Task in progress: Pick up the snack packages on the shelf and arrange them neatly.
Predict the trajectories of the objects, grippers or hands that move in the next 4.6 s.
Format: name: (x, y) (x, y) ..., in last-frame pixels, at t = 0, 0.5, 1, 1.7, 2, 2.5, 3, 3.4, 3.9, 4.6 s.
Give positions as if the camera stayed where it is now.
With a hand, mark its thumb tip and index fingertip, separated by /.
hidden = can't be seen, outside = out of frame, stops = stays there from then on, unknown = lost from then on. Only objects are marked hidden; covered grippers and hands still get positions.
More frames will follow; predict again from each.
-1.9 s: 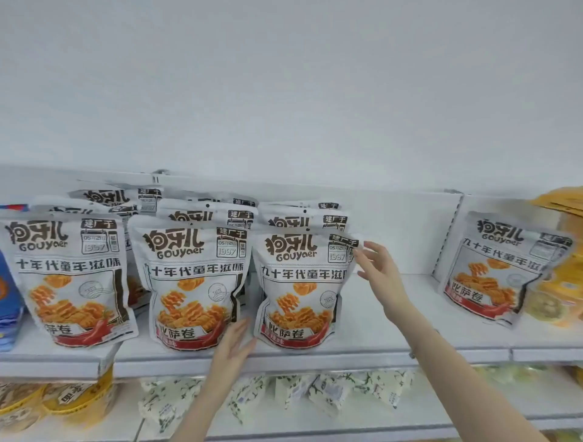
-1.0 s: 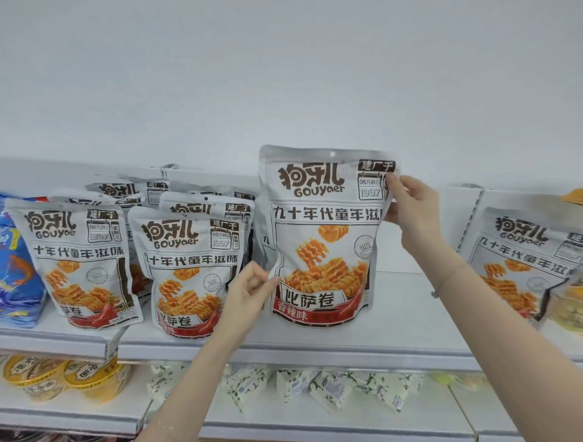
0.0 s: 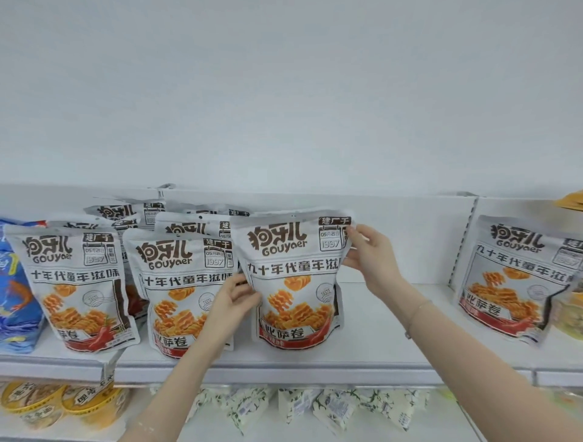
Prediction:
white Gouyaer snack bag: (293, 278) (287, 289) (285, 296) (281, 281) stops
white Gouyaer snack bag: (295, 227) (295, 227) (295, 227) (300, 202) (306, 150) (295, 146) (296, 145) (302, 138) (305, 164) (296, 223)
left hand: (261, 293)/(256, 278) (266, 279)/(255, 269) (271, 285)/(257, 281) (248, 201)/(217, 170) (266, 162)/(257, 154) (245, 135)/(261, 145) (238, 143)/(252, 155) (251, 127)/(263, 144) (267, 142)/(254, 122) (269, 212)/(256, 201)
right hand: (348, 229)/(338, 233) (342, 249)/(331, 248) (342, 234)/(338, 240) (329, 161)/(326, 160) (359, 79)/(355, 76) (346, 134)/(346, 141) (351, 149)/(358, 152) (344, 131)/(346, 121) (346, 129)/(358, 131) (331, 226)/(331, 222)

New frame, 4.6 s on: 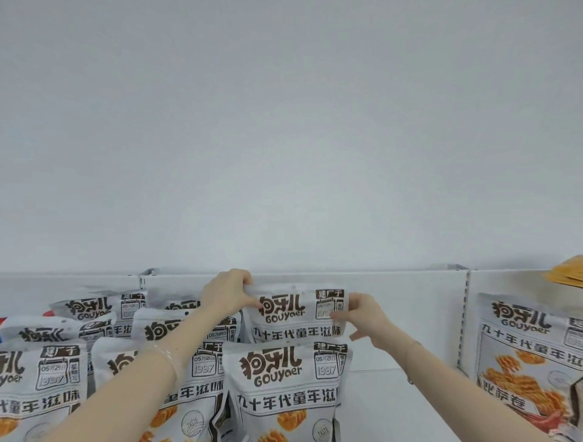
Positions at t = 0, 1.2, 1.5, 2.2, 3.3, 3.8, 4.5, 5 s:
white Gouyaer snack bag: hidden (294, 279) (304, 235) (280, 244) (292, 199) (297, 232) (298, 286) (289, 301)
left hand: (265, 304)/(251, 292) (257, 276)/(235, 255) (265, 244)/(253, 232) (233, 229)/(237, 244) (268, 189)/(248, 167) (277, 216)/(259, 212) (268, 273)/(250, 271) (262, 301)/(247, 295)
right hand: (332, 315)/(331, 311) (325, 255)/(325, 254) (354, 174)/(357, 173) (337, 224)/(329, 243) (342, 187)/(332, 190) (332, 203)/(346, 180) (328, 269)/(333, 268) (318, 298)/(325, 292)

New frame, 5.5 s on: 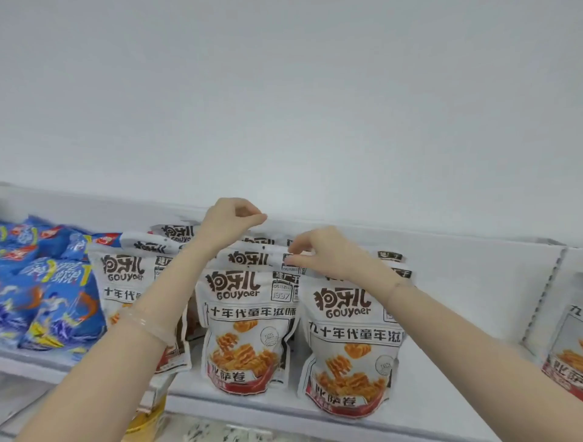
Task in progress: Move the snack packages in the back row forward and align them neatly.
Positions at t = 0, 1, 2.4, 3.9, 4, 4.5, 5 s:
white Gouyaer snack bag: (246, 321) (252, 270) (256, 288) (256, 326) stops
white Gouyaer snack bag: (248, 255) (248, 255) (248, 255) (248, 255) (248, 255) (250, 254) (263, 192)
left hand: (267, 215)/(264, 217) (179, 258)/(171, 272) (181, 281)/(173, 294) (214, 314)/(200, 298) (206, 305)/(191, 287) (217, 238)/(208, 220) (223, 193)/(214, 202)
right hand: (283, 258)/(290, 253) (270, 178)/(292, 175) (265, 244)/(294, 206) (260, 270)/(267, 269) (258, 253)/(269, 252) (280, 247)/(285, 243) (306, 140)/(311, 142)

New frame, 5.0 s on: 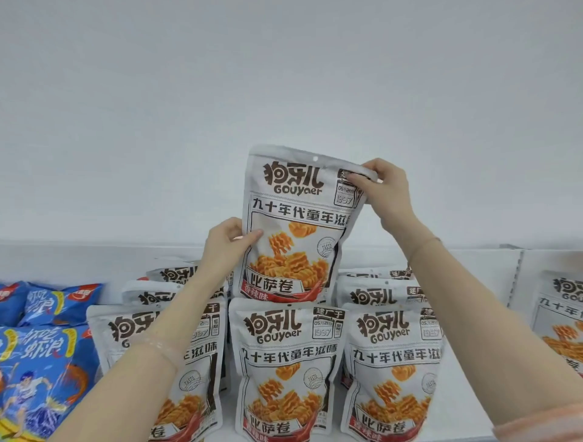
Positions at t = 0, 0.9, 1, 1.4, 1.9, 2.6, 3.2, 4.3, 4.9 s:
white Gouyaer snack bag: (301, 225) (282, 219) (282, 219) (282, 240) (285, 268) (286, 297) stops
white Gouyaer snack bag: (280, 271) (280, 271) (280, 271) (280, 271) (280, 271) (280, 271) (284, 252) (287, 204) (289, 182)
left hand: (263, 230)/(251, 240) (242, 226)/(225, 239) (242, 226)/(225, 240) (246, 205)/(240, 198) (255, 256)/(252, 248) (257, 292)/(241, 287) (247, 246)/(230, 231) (244, 196)/(246, 204) (251, 174)/(252, 180)
right hand: (348, 175)/(355, 177) (333, 224)/(328, 226) (332, 224)/(326, 227) (327, 243)/(324, 240) (313, 250)/(325, 245) (307, 280)/(321, 281) (305, 227)/(309, 234) (337, 176)/(328, 186) (335, 162)/(332, 175)

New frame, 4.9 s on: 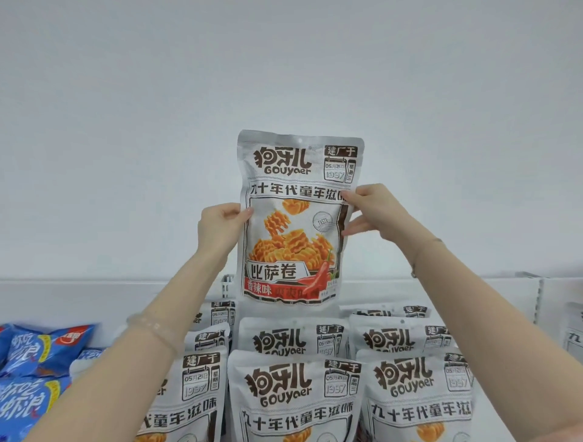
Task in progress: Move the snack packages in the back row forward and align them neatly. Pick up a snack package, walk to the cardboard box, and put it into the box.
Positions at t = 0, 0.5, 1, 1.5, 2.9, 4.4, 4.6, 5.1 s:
white Gouyaer snack bag: (295, 219) (291, 261) (298, 291) (296, 308) (201, 331) stops
white Gouyaer snack bag: (189, 401) (189, 401) (189, 401) (189, 401) (150, 361) (141, 414) (147, 423) (128, 427)
left hand: (254, 208)/(255, 215) (258, 223)/(238, 214) (251, 274)/(251, 281) (252, 304)/(253, 300) (58, 391)/(69, 385) (84, 434)/(80, 435) outside (69, 394)/(71, 368)
right hand: (342, 194)/(339, 208) (328, 243)/(329, 262) (331, 283)/(342, 283) (332, 306)/(340, 306) (161, 308)/(181, 314) (197, 388)/(188, 382) (205, 403)/(198, 395) (170, 404)/(185, 415)

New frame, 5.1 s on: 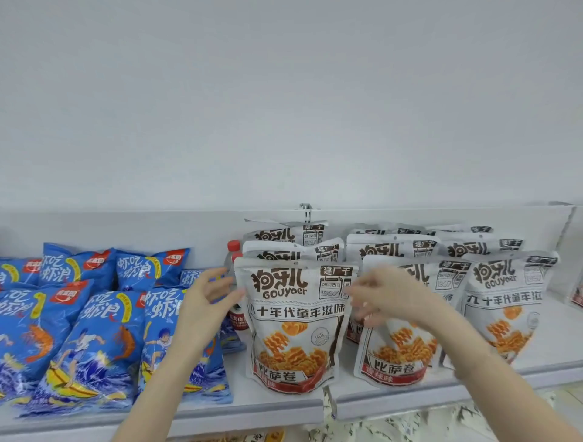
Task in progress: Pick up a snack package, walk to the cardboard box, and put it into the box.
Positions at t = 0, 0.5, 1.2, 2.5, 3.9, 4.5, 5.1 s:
white Gouyaer snack bag: (291, 251) (286, 251) (307, 189) (302, 169) (296, 252) stops
white Gouyaer snack bag with torn top: (287, 232) (287, 232) (287, 232) (287, 232) (287, 232) (286, 230) (318, 142)
left hand: (244, 289)/(232, 271) (261, 240)/(256, 231) (265, 193)/(261, 189) (248, 172)/(259, 173) (267, 244)/(262, 242) (262, 224)/(254, 217) (277, 157)/(272, 155)
right hand: (343, 289)/(349, 299) (310, 258)/(333, 250) (344, 137)/(356, 129) (347, 152)/(334, 157) (324, 238)/(328, 237) (312, 220)/(318, 222) (379, 85)/(376, 94)

